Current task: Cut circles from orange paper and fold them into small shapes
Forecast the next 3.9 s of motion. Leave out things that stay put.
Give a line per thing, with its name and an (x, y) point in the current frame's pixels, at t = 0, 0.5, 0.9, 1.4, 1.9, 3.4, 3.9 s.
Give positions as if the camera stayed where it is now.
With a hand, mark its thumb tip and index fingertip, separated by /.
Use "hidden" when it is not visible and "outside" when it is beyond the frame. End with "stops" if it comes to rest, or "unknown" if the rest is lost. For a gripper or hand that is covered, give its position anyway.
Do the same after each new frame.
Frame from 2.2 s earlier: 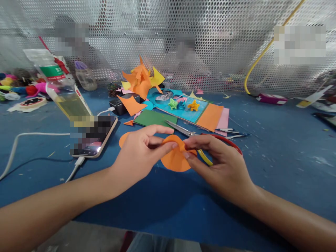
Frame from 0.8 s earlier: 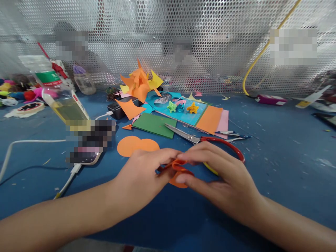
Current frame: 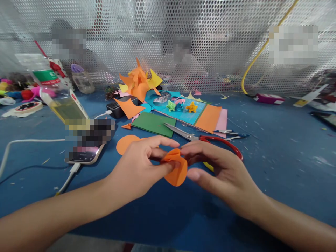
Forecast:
orange paper circle: (176, 168) (179, 175) (177, 183) (181, 174) (183, 170) (187, 174) (189, 164)
left hand: (174, 163)/(179, 150) (176, 166)/(178, 170) (171, 174)/(167, 182) (175, 162)/(187, 171) (177, 163)/(183, 162) (182, 170)/(189, 166) (181, 165)/(191, 167)
right hand: (180, 169)/(179, 157) (185, 166)/(182, 170) (181, 174)/(179, 182) (184, 160)/(179, 159) (186, 161)/(184, 165) (191, 169)/(189, 175) (188, 171)/(186, 172)

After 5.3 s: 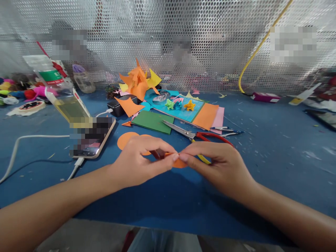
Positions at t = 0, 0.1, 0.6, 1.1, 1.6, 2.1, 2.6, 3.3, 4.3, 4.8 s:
orange paper circle: (178, 161) (182, 165) (176, 153) (182, 146) (180, 151) (178, 155) (176, 152) (177, 158) (172, 149) (174, 143)
left hand: (177, 157)/(177, 160) (177, 156)/(178, 159) (174, 149)/(176, 143) (173, 148)/(175, 141) (177, 153)/(177, 155) (176, 155)/(176, 158) (177, 158)/(178, 159) (177, 153)/(179, 154) (180, 156)/(180, 150) (175, 147)/(172, 140)
right hand: (181, 156)/(177, 160) (182, 155)/(179, 161) (178, 155)/(176, 155) (178, 154)/(177, 151) (176, 162)/(178, 164) (181, 152)/(177, 155) (180, 153)/(181, 147) (181, 156)/(180, 156) (178, 151)/(182, 151) (182, 144)/(184, 143)

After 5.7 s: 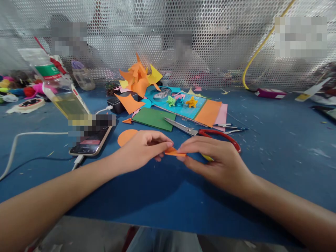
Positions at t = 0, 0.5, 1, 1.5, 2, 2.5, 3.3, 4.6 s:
orange paper circle: (175, 152) (171, 154) (174, 156) (171, 163) (171, 168) stops
left hand: (173, 142)/(173, 146) (175, 147)/(175, 147) (170, 154)/(171, 157) (175, 154)/(173, 157) (170, 161)/(170, 164) (169, 160)/(169, 165) (167, 163)/(167, 168) (170, 160)/(170, 162)
right hand: (182, 155)/(177, 156) (179, 151)/(177, 147) (185, 158)/(177, 159) (179, 159)/(177, 159) (179, 160)/(173, 164) (180, 162)/(175, 167) (185, 165)/(183, 172) (177, 162)/(176, 163)

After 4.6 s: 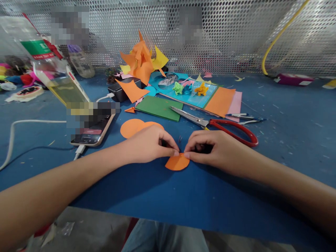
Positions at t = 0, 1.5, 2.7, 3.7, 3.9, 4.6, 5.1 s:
left hand: (178, 152)/(178, 154) (172, 153)/(172, 160) (172, 154)/(169, 162) (172, 153)/(169, 162) (173, 154)/(170, 162) (171, 154)/(177, 157) (174, 153)/(171, 162)
right hand: (186, 153)/(185, 155) (191, 154)/(185, 161) (193, 154)/(186, 158) (194, 156)/(189, 160) (193, 156)/(188, 159) (196, 154)/(187, 156) (196, 155)/(188, 157)

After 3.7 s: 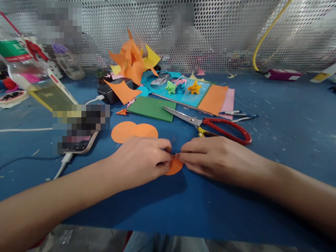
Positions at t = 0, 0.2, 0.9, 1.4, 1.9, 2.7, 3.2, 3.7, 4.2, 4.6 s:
orange paper circle: (175, 165) (175, 166) (174, 165) (175, 166) (175, 166) (174, 168) (176, 152) (179, 155) (175, 155) (177, 146)
left hand: (165, 158)/(162, 167) (166, 159)/(163, 167) (163, 159)/(170, 161) (166, 158)/(164, 167) (167, 159)/(163, 168) (174, 159)/(173, 160) (173, 152)/(177, 154) (176, 154)/(178, 157) (174, 154)/(177, 160) (175, 149)/(176, 153)
right hand: (186, 161)/(183, 164) (186, 161)/(181, 163) (189, 158)/(181, 161) (189, 160)/(182, 161) (189, 161)/(185, 165) (184, 156)/(183, 159) (186, 153)/(183, 153) (187, 156)/(182, 156) (185, 156)/(182, 159) (185, 153)/(182, 150)

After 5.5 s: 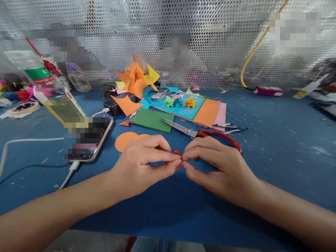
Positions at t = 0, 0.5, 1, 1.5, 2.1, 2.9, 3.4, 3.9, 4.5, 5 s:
orange paper circle: (178, 159) (180, 162) (180, 161) (181, 168) (181, 167) (181, 162) (178, 158) (178, 162) (183, 160) (182, 161)
left hand: (178, 161)/(183, 162) (179, 161)/(181, 160) (182, 164)/(181, 166) (177, 163)/(173, 164) (172, 164)/(178, 166) (178, 161)/(179, 162) (176, 163)/(175, 163) (180, 168)/(174, 171) (174, 161)/(177, 161) (179, 164)/(177, 161)
right hand: (184, 161)/(184, 166) (185, 159)/(186, 164) (186, 163)/(185, 165) (185, 164)/(186, 167) (185, 164)/(186, 168) (186, 163)/(187, 169) (188, 162)/(185, 163) (185, 164)/(183, 173) (189, 156)/(191, 165) (187, 157)/(189, 166)

